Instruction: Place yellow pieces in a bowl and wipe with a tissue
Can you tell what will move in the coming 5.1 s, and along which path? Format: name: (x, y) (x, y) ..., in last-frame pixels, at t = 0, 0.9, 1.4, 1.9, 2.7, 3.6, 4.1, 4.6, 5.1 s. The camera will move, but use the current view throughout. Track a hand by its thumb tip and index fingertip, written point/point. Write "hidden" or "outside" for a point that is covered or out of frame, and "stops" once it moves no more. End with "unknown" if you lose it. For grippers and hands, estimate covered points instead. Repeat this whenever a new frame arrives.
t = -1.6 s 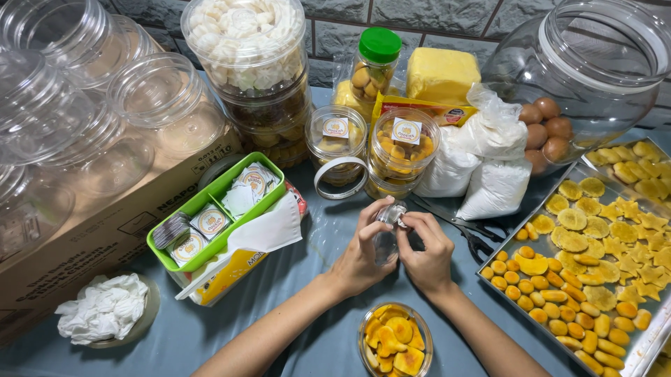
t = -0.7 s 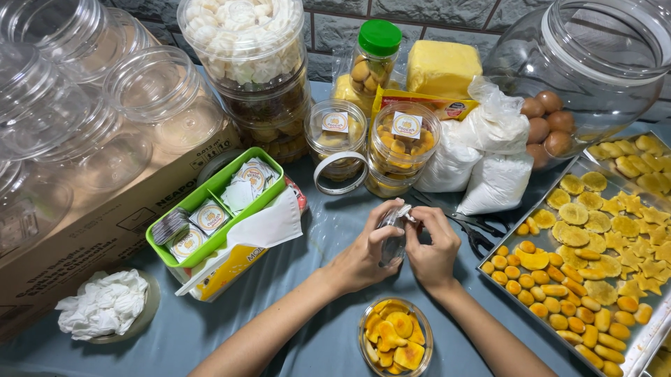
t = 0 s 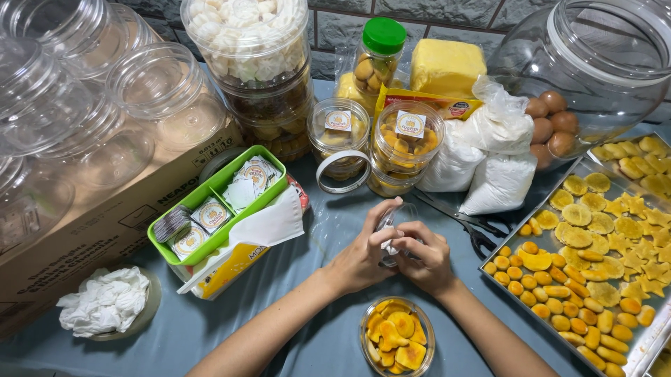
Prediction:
clear round plastic lid: (387, 237) (385, 232) (383, 225) (388, 232) (382, 226) (380, 227) (384, 227) (379, 223) (378, 219)
small crumpled white tissue: (390, 246) (391, 258) (395, 240) (396, 213) (383, 201) (386, 204) (377, 224) (382, 238) (388, 222)
left hand: (402, 260)/(402, 234) (387, 240)/(402, 234) (386, 236)/(395, 228) (404, 256)/(398, 231) (402, 251)/(375, 210) (402, 249)/(381, 223) (400, 252)/(386, 220) (392, 244)/(378, 214) (393, 240)/(372, 213)
right hand: (390, 240)/(392, 245) (380, 243)/(394, 256) (387, 240)/(392, 234) (400, 227)/(404, 210) (381, 238)/(383, 205) (394, 237)/(390, 211) (397, 249)/(378, 233) (398, 239)/(380, 245) (398, 229)/(389, 228)

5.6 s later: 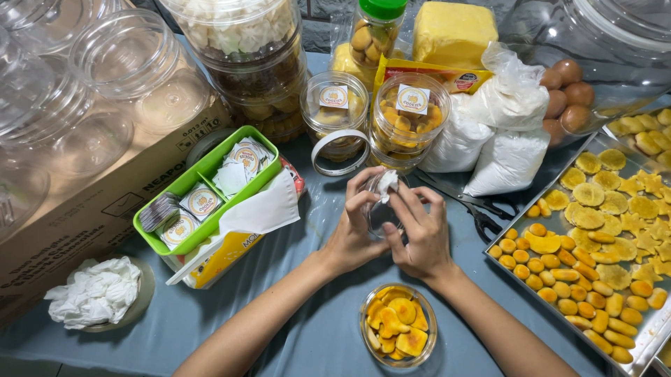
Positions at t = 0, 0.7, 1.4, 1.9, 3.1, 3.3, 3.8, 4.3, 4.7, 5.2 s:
clear round plastic lid: (384, 207) (385, 208) (392, 213) (392, 222) (384, 214) (381, 209) (380, 209) (378, 206) (382, 209) (391, 211)
small crumpled white tissue: (387, 185) (391, 185) (409, 209) (407, 198) (367, 206) (385, 189) (377, 190) (360, 215) (390, 198) (377, 221)
left hand: (402, 231)/(378, 202) (402, 229)/(382, 200) (405, 236)/(392, 211) (406, 244)/(402, 222) (363, 193)/(401, 177) (356, 187)/(389, 168) (358, 187)/(385, 170) (351, 184)/(376, 169) (364, 191)/(383, 171) (371, 197)/(401, 182)
right hand: (386, 222)/(389, 194) (389, 224)/(393, 195) (406, 209)/(404, 208) (410, 203)/(407, 203) (369, 258)/(369, 223) (378, 229)/(388, 200) (369, 234)/(379, 198) (377, 254)/(363, 229) (393, 214)/(392, 205) (381, 229)/(395, 210)

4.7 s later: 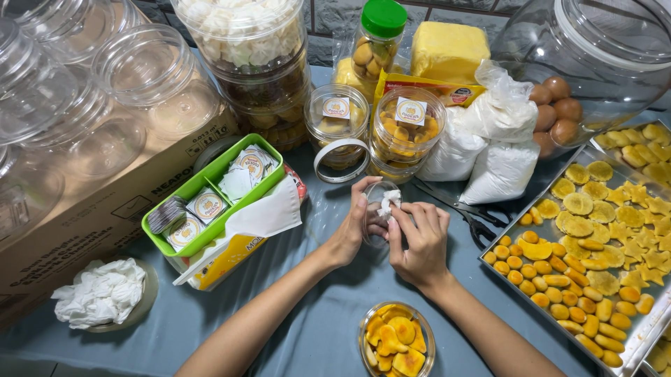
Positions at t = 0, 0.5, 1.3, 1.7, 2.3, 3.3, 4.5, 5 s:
clear round plastic lid: (381, 215) (390, 216) (386, 214) (385, 219) (391, 230) (381, 215) (381, 230) (384, 229)
small crumpled white tissue: (389, 203) (376, 226) (366, 236) (361, 240) (407, 218) (371, 229) (395, 207) (376, 228)
left hand: (363, 196)/(383, 178) (371, 202)/(399, 188) (366, 198)/(397, 186) (363, 200)/(395, 191) (382, 239)/(400, 212) (363, 217)/(381, 187) (370, 222)/(393, 196) (369, 216)/(403, 198)
right hand: (392, 220)/(391, 210) (380, 233)/(394, 215) (376, 235)/(366, 231) (372, 240)/(362, 239) (410, 221)/(415, 221) (376, 234)/(370, 232) (396, 217)/(391, 212) (376, 237)/(371, 237)

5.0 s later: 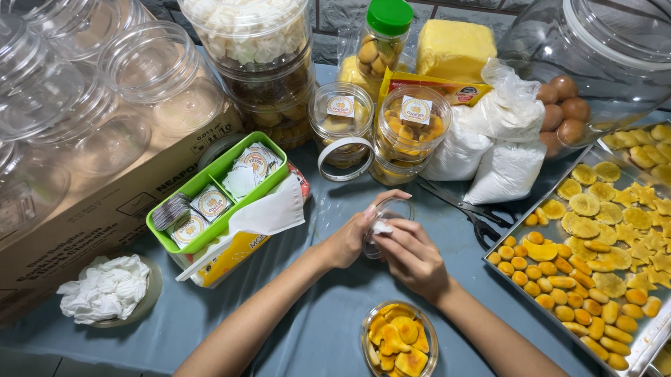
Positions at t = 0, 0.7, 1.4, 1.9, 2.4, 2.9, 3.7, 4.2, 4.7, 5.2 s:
small crumpled white tissue: (381, 226) (432, 194) (398, 233) (393, 246) (390, 207) (404, 211) (396, 208) (392, 238) (388, 234) (392, 212)
left hand: (373, 213)/(408, 196) (408, 245)/(390, 186) (394, 252)/(384, 196) (392, 252)/(387, 199) (396, 254)/(387, 201) (398, 256)/(389, 197) (396, 256)/(390, 198) (395, 260)/(388, 199) (398, 261)/(386, 201) (402, 262)/(387, 199)
right hand: (380, 235)/(375, 235) (428, 198)/(431, 189) (393, 236)/(387, 237) (383, 244)/(381, 243) (397, 221)/(386, 212) (412, 220)/(407, 222) (407, 220)/(399, 221) (393, 242)/(398, 244) (404, 238)/(390, 239) (411, 215)/(396, 222)

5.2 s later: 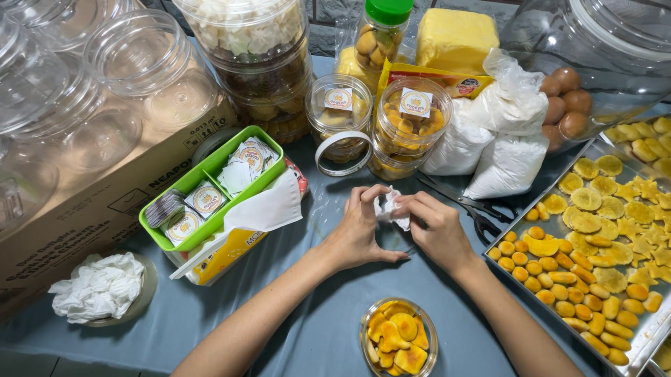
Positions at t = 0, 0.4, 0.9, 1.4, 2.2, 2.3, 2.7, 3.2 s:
clear round plastic lid: (393, 222) (393, 223) (394, 225) (396, 223) (394, 224) (395, 226) (399, 230) (403, 239)
small crumpled white tissue: (391, 207) (401, 227) (393, 240) (390, 216) (390, 235) (397, 238) (397, 214) (402, 228)
left hand: (401, 258)/(386, 194) (402, 259)/(387, 195) (399, 258)/(388, 194) (403, 258)/(389, 196) (401, 260)/(391, 197) (402, 259)/(393, 197) (421, 271)/(398, 195) (366, 195)/(348, 169)
right hand: (410, 210)/(396, 217) (416, 227)/(412, 232) (401, 236)/(396, 246) (404, 217)/(390, 227) (397, 232)/(389, 241) (408, 236)/(402, 244) (414, 219)/(408, 225) (411, 211)/(408, 205)

